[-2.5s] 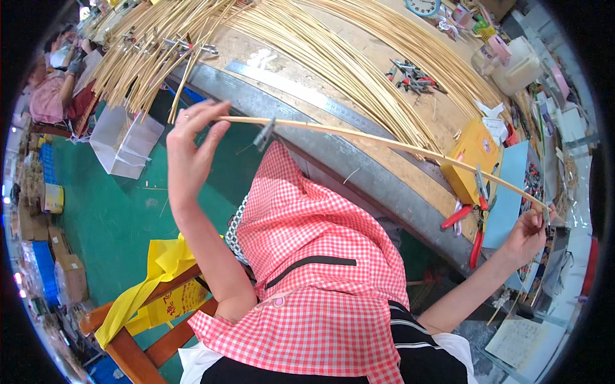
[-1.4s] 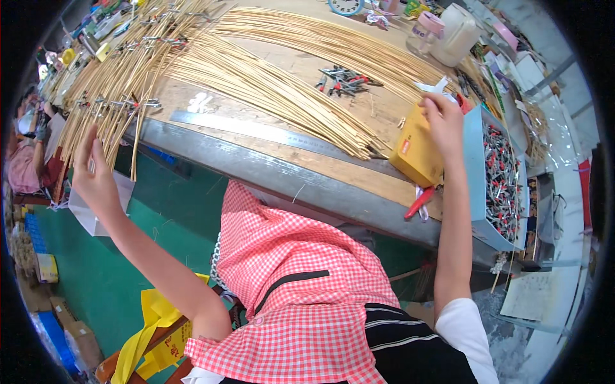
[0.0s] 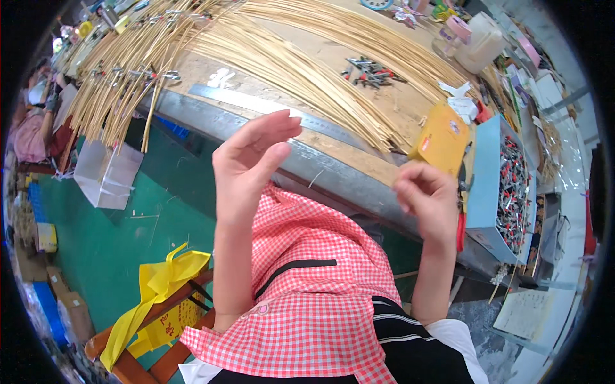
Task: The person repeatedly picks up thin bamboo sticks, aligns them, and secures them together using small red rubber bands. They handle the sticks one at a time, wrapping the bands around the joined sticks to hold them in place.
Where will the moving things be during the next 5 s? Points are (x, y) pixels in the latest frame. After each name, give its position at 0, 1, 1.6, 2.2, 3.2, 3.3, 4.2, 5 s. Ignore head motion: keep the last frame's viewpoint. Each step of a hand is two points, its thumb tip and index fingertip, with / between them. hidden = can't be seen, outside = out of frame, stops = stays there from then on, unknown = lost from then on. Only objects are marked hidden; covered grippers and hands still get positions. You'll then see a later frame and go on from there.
bundle of thin bamboo sticks: hidden (231, 129) (251, 139) (247, 138) (228, 132) (231, 131) (244, 133) (227, 123)
left hand: (288, 142)/(289, 116) (262, 142)/(269, 131) (262, 142)/(267, 132) (263, 142)/(270, 135) (253, 141)/(256, 132) (257, 140)/(260, 132) (268, 141)/(274, 136) (263, 139)/(267, 131)
right hand: (396, 183)/(399, 181) (368, 211)/(354, 188) (366, 130)/(369, 126) (338, 114)/(356, 88) (364, 125)/(371, 107) (369, 124)/(375, 108) (399, 205)/(397, 186) (360, 207)/(349, 182)

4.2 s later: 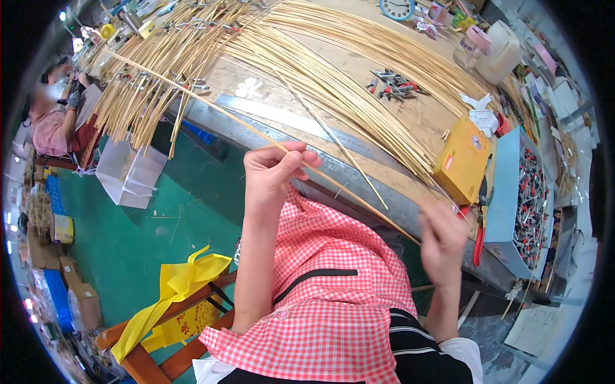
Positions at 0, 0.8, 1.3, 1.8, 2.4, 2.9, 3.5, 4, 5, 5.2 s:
bundle of thin bamboo sticks: (274, 143) (258, 132) (269, 142) (263, 113) (407, 130) (454, 103) (407, 91) (364, 81) (449, 105) (453, 112)
single bamboo stick: (312, 113) (312, 113) (317, 110) (346, 125) stops
left hand: (298, 151)/(303, 147) (293, 149)/(297, 141) (286, 149)/(291, 142) (317, 159)/(320, 158) (383, 186)/(389, 168) (379, 170)/(382, 160) (330, 151)/(337, 141) (313, 148)/(319, 144) (362, 175)/(368, 172) (365, 177)/(371, 174)
right hand: (421, 218)/(421, 200) (384, 219)/(375, 194) (380, 188)/(378, 184) (351, 209)/(351, 200) (403, 132)/(397, 121) (398, 151)/(401, 143) (404, 106)/(394, 111) (406, 95)/(404, 89) (412, 171)/(405, 157) (416, 171)/(409, 160)

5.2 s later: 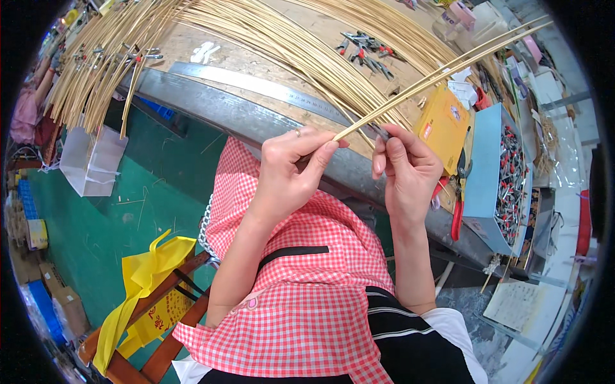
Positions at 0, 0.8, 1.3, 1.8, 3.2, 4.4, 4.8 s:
bundle of thin bamboo sticks: (437, 76) (442, 83) (445, 116) (381, 162) (352, 122) (360, 129) (363, 136)
silver metal spring clip: (381, 132) (378, 133) (353, 157) (232, 205) (204, 198) (221, 200) (223, 198)
dark metal spring clip: (394, 92) (394, 92) (394, 92) (394, 92) (391, 96) (346, 149) (344, 148)
left hand: (333, 144)/(340, 140) (337, 147)/(345, 143) (314, 152)/(323, 148) (337, 178)/(342, 158) (313, 140)/(316, 138) (323, 143)/(326, 139) (328, 148)/(331, 142)
right hand: (392, 138)/(383, 125) (389, 138)/(380, 125) (442, 118)/(435, 101) (296, 176)/(292, 167) (397, 86)/(407, 89) (352, 158)/(342, 137) (349, 159)/(339, 141)

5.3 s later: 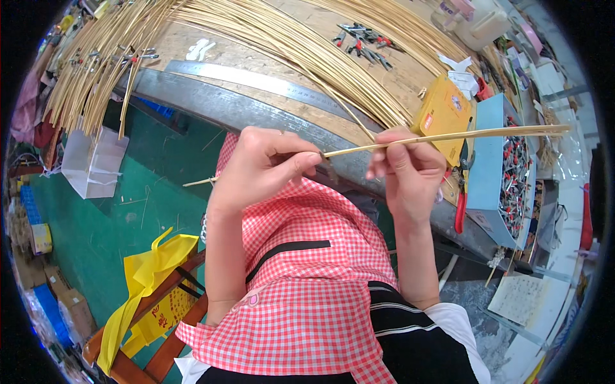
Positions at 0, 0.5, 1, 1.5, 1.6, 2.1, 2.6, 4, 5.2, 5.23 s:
bundle of thin bamboo sticks: (370, 148) (361, 160) (361, 157) (362, 174) (351, 166) (273, 149) (299, 137) (352, 148) (111, 40) (112, 38)
silver metal spring clip: (213, 182) (206, 203) (195, 197) (203, 197) (195, 191) (140, 216) (156, 211) (192, 177) hidden hidden
dark metal spring clip: (327, 166) hidden hidden hidden hidden (199, 187) (208, 183) (360, 149) hidden hidden
grey metal spring clip: hidden hidden hidden hidden hidden hidden (374, 124) (486, 167) hidden hidden
left hand: (312, 158)/(317, 151) (337, 170)/(343, 152) (327, 165)/(330, 154) (333, 177)/(342, 172) (323, 168)/(328, 168) (297, 139)/(303, 135) (300, 135)/(307, 133) (176, 114)/(180, 103) (74, 102)/(75, 94) (73, 98)/(75, 90)
right hand: (388, 145)/(378, 133) (319, 174)/(316, 172) (398, 152)/(399, 135) (364, 180)/(367, 167) (358, 170)/(355, 155) (395, 61)/(400, 62) (382, 131)/(370, 120) (510, 153)/(498, 147) (490, 137)/(479, 128) (488, 136)/(478, 128)

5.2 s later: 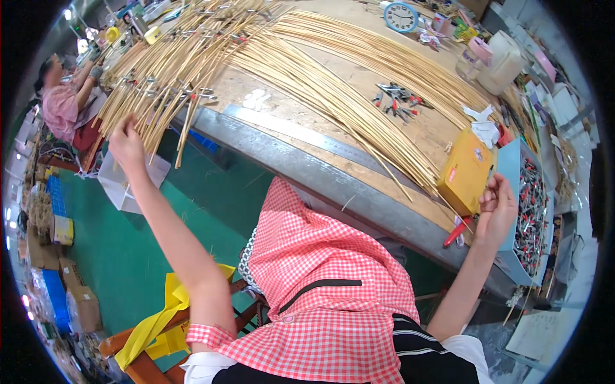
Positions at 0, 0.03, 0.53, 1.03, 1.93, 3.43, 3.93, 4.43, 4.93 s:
bundle of thin bamboo sticks: hidden hidden hidden hidden (268, 147) (248, 144) (249, 146) (252, 162) (252, 152)
single bamboo stick: (344, 129) (344, 129) (344, 129) (344, 129) (344, 129) (344, 129) (344, 129) (350, 130) (370, 128)
left hand: (129, 122)/(130, 114) (128, 118)/(129, 110) (188, 121)/(192, 105) (228, 158)/(233, 145) (276, 155)/(286, 153) (267, 161)/(275, 160) (269, 166)/(276, 160) (258, 170)/(267, 165) (267, 162)/(274, 160)
right hand: (506, 182)/(497, 175) (505, 181)/(496, 174) (452, 113)/(451, 108) (453, 108)/(454, 108) (366, 233)/(359, 231) (373, 233)/(370, 225) (372, 240)/(361, 229) (391, 171)/(393, 167) (433, 200)/(435, 199)

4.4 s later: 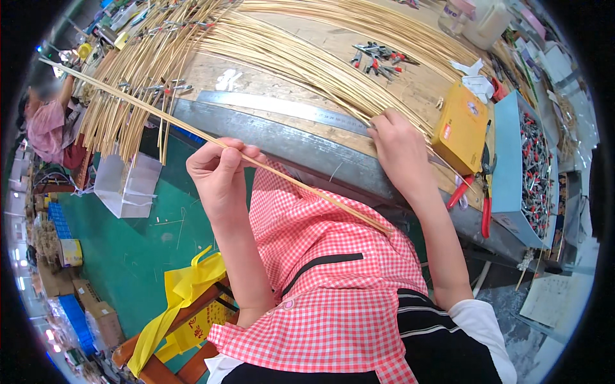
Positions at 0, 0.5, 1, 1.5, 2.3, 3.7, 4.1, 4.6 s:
bundle of thin bamboo sticks: (221, 144) (222, 134) (235, 134) (226, 131) (238, 115) (438, 67) (361, 62) (362, 61)
single bamboo stick: (332, 96) (347, 91) (352, 88) hidden hidden hidden hidden hidden
left hand: (228, 151)/(237, 144) (239, 141)/(246, 138) (243, 138)/(251, 135) (235, 137)/(246, 130) (273, 136)/(279, 135) (355, 153)/(358, 140) (298, 139)/(305, 132) (308, 150)/(319, 152)
right hand: (379, 133)/(381, 129) (428, 161)/(430, 159) (426, 183)/(420, 185) (371, 206)/(369, 197) (347, 202)/(349, 193) (376, 135)/(381, 130) (363, 76)/(358, 77) (386, 67)/(386, 63)

